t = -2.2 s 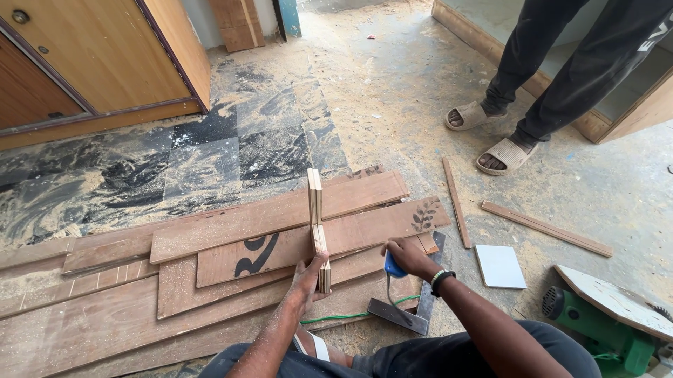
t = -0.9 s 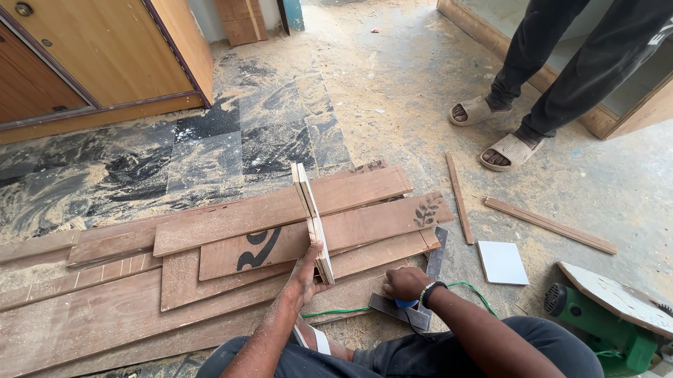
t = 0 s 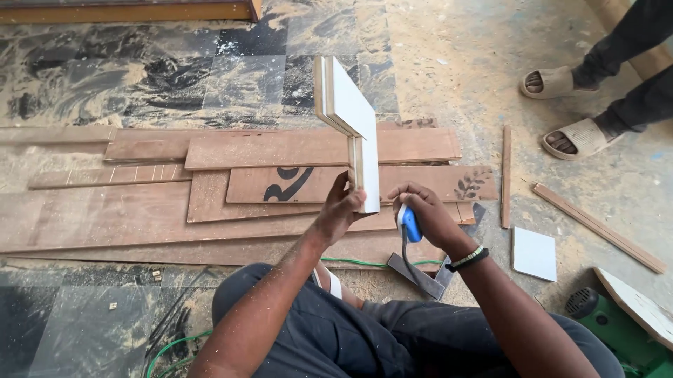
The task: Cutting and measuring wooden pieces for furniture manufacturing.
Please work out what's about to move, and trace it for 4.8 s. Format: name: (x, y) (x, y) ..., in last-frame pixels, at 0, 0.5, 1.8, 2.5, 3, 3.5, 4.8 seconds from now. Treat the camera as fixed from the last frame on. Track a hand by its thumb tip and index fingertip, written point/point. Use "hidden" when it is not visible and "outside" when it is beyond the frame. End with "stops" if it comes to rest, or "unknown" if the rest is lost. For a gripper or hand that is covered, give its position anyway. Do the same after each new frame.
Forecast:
L-shaped plywood pieces: (355, 131) (407, 164) (426, 188) (465, 160) (468, 166) (440, 187) (438, 182)
blue tape measure: (410, 224) (409, 227) (418, 234) (468, 225) (458, 229) (432, 235) (439, 232)
left hand: (365, 195)/(361, 173) (395, 224)/(377, 177) (406, 246)/(392, 180) (405, 241)/(407, 199) (404, 240)/(401, 205) (416, 255)/(398, 203) (395, 253)/(397, 204)
right hand: (404, 195)/(391, 199) (402, 201)/(392, 180) (404, 213)/(397, 192) (472, 190)/(430, 184) (463, 196)/(425, 192) (417, 205)/(410, 203) (434, 196)/(417, 195)

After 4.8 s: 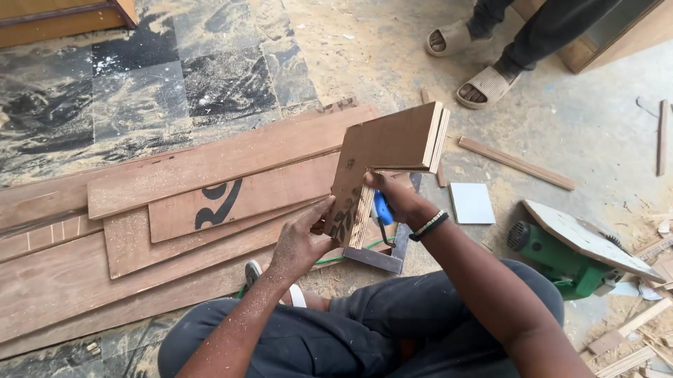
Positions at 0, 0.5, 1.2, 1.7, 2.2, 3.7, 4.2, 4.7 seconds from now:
L-shaped plywood pieces: (368, 160) (371, 159) (357, 180) (356, 177) (353, 174) (360, 184) stops
blue tape measure: (383, 207) (385, 206) (378, 218) (376, 219) (376, 217) (391, 190) stops
left hand: (345, 243)/(334, 194) (350, 243)/(335, 192) (361, 244)/(337, 214) (358, 233)/(333, 198) (357, 233)/(336, 198) (357, 238)/(340, 203) (358, 240)/(345, 204) (358, 238)/(346, 204)
right hand: (369, 175)/(354, 176) (369, 174)/(353, 177) (354, 193)/(349, 199) (352, 189)/(343, 200) (353, 187)/(347, 198) (366, 192)/(369, 129) (366, 192)/(373, 133) (368, 194)/(375, 132)

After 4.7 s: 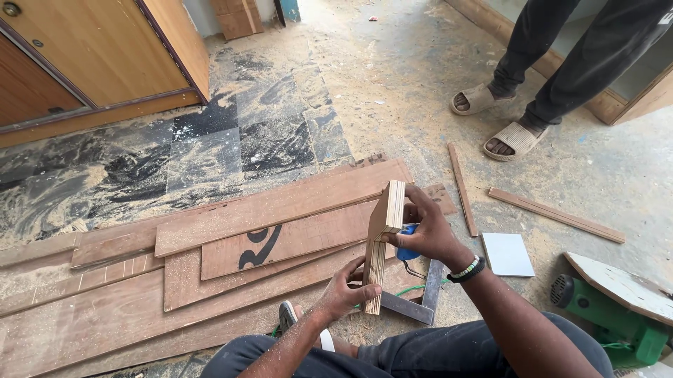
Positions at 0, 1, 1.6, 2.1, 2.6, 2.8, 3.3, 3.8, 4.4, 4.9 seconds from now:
L-shaped plywood pieces: (382, 236) (383, 236) (383, 236) (382, 234) (380, 235) (380, 235) (379, 237) (324, 217) outside outside
blue tape measure: (407, 245) (410, 245) (408, 244) (410, 244) (411, 243) (411, 243) (411, 245) (442, 231) (442, 257) (432, 257)
left hand: (378, 289)/(366, 258) (378, 287)/(367, 258) (380, 284)/(367, 262) (379, 286)/(364, 263) (379, 288)/(363, 261) (379, 287)/(360, 260) (380, 290)/(359, 263) (320, 264)/(320, 242) outside outside
right hand: (385, 244)/(390, 189) (385, 241)/(396, 188) (384, 238)/(395, 187) (384, 233)/(399, 182) (386, 237)/(396, 186) (386, 239)/(395, 186) (385, 239)/(393, 188) (440, 198)/(432, 201) (440, 229)/(438, 243) (429, 229)/(428, 246)

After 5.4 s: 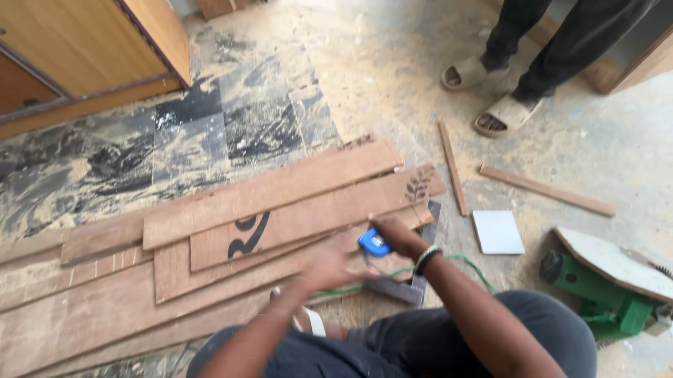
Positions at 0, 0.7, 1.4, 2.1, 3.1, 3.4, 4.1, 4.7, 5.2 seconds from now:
blue tape measure: (373, 244) (330, 223) (298, 220) (294, 222) (285, 227) (285, 237) hidden hidden hidden
plywood plank with black lettering and leaf print: (318, 218) (318, 218) (318, 218) (313, 215) (334, 206) stops
left hand: (370, 272)/(354, 231) (337, 225)/(333, 219) (308, 216)/(303, 218) (303, 218)/(298, 218) (295, 225)/(290, 225) (295, 232)/(289, 232) (303, 238)/(298, 239) stops
right hand: (372, 217)/(372, 233) (388, 196)/(389, 201) (433, 179)/(430, 184) (443, 177)/(440, 182) (467, 178)/(471, 178) (502, 177)/(509, 173) (419, 143)/(427, 143) (331, 229)/(329, 226) (333, 231)/(331, 231)

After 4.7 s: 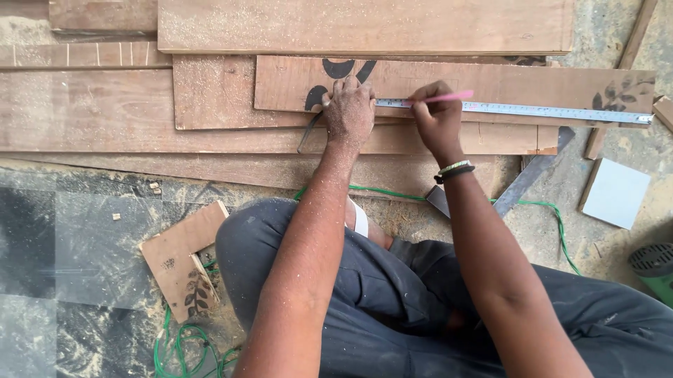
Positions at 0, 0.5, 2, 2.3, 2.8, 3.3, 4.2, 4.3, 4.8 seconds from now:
blue tape measure: hidden hidden hidden hidden hidden (381, 99) (404, 161) (418, 156) (424, 175)
plywood plank with black lettering and leaf print: (452, 84) (452, 84) (452, 84) (452, 84) (452, 84) (452, 84) (464, 100) (481, 88) outside
pink pencil: (444, 98) (442, 106) (437, 111) (437, 111) (444, 106) outside (590, 61) (628, 57) outside
left hand: (376, 100)/(369, 98) (376, 102)/(370, 98) (376, 106)/(370, 103) (377, 106)/(371, 104) (379, 103)/(372, 99) (411, 102)/(383, 85) (453, 123)/(429, 130) (459, 113)/(431, 120) outside
right hand: (419, 102)/(419, 98) (420, 107)/(418, 107) (416, 110)/(416, 110) (417, 112)/(416, 111) (425, 111)/(425, 115) outside (500, 155)/(543, 74) (511, 148)/(574, 59) (621, 139)/outside

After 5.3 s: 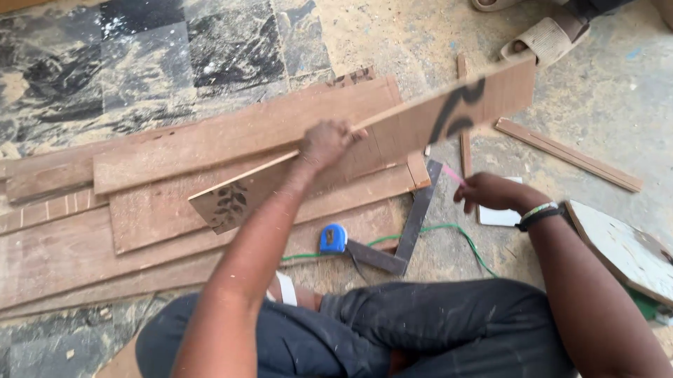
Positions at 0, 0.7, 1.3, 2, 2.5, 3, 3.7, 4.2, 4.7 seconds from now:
plywood plank with black lettering and leaf print: (379, 142) (391, 150) stops
pink pencil: (454, 175) (430, 173) (432, 168) (436, 148) (429, 153) (429, 156) (430, 154) (429, 152) (475, 109)
dark metal try square: (413, 228) (413, 228) (415, 217) (400, 124) (399, 125) (400, 130) stops
left hand: (365, 134)/(340, 141) (378, 140)/(365, 118) (394, 270)/(396, 243) (405, 187)/(397, 162) (404, 182)/(383, 125) (401, 194)/(404, 128) stops
right hand: (460, 189)/(458, 199) (431, 181)/(430, 193) (423, 181)/(433, 189) (422, 154)/(420, 168) (420, 160)/(415, 170) (420, 161)/(413, 168) (422, 159)/(413, 166) (421, 158)/(413, 164) (459, 114)/(449, 129)

